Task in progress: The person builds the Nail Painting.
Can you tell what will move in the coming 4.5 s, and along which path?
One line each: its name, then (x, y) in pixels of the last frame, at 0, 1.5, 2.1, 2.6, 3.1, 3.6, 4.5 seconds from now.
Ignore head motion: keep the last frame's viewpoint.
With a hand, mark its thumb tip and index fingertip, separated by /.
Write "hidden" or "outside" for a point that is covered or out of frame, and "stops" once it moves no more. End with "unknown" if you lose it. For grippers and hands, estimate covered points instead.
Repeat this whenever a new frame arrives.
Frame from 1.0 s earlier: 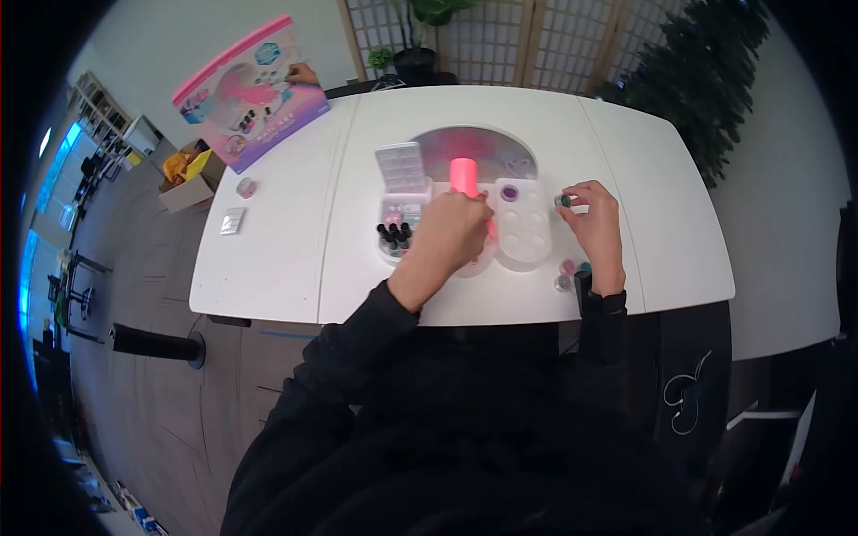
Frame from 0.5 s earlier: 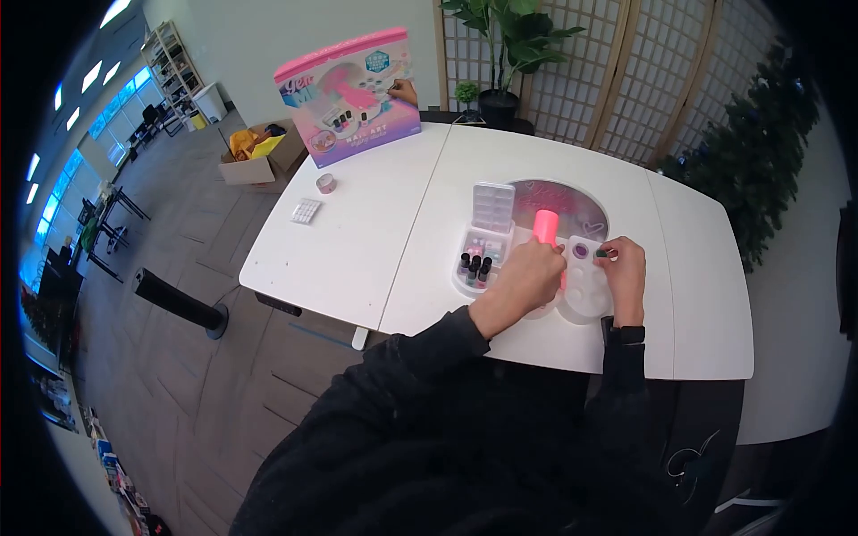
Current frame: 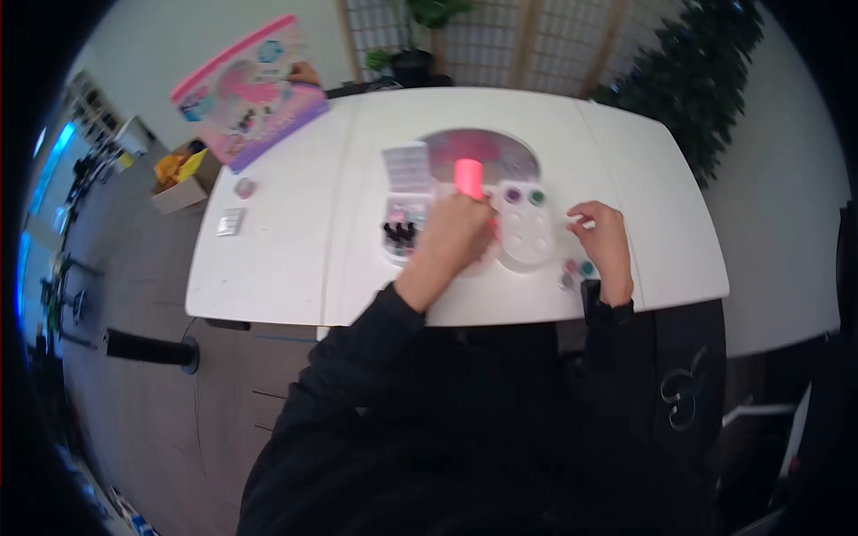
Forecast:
pink glitter pot: (570, 267) (511, 217) (522, 214) stops
teal glitter pot: (586, 268) (586, 268) (589, 261) (592, 256) (537, 207) (545, 216) (545, 216)
silver glitter pot: (566, 281) (566, 281) (566, 281) (566, 281) hidden hidden (564, 244)
right hand: (569, 224)/(572, 209) (514, 217)/(513, 207) (551, 223)/(552, 213) (578, 256)/(590, 248) (527, 217)/(529, 199) (545, 223)/(546, 207) (553, 250)/(551, 232)

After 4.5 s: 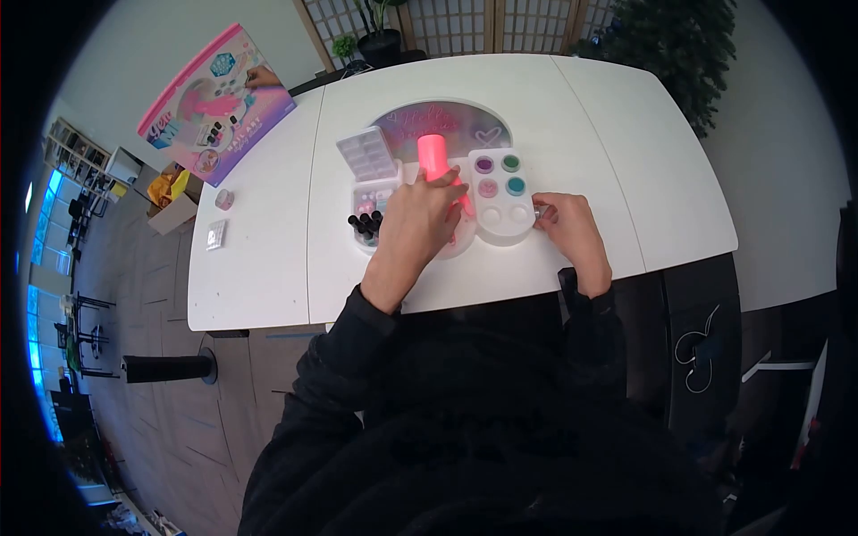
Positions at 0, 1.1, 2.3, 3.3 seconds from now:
silver glitter pot: (543, 212) (493, 214) stops
white glitter pot: (574, 251) (574, 251) (521, 210) (544, 212)
left hand: (453, 204)/(462, 187) (453, 206)/(459, 189) (453, 204)/(461, 185) (361, 171)/(366, 157)
right hand: (537, 218)/(534, 198) (487, 221)/(488, 199) (514, 216)/(521, 196) (545, 209)/(546, 198)

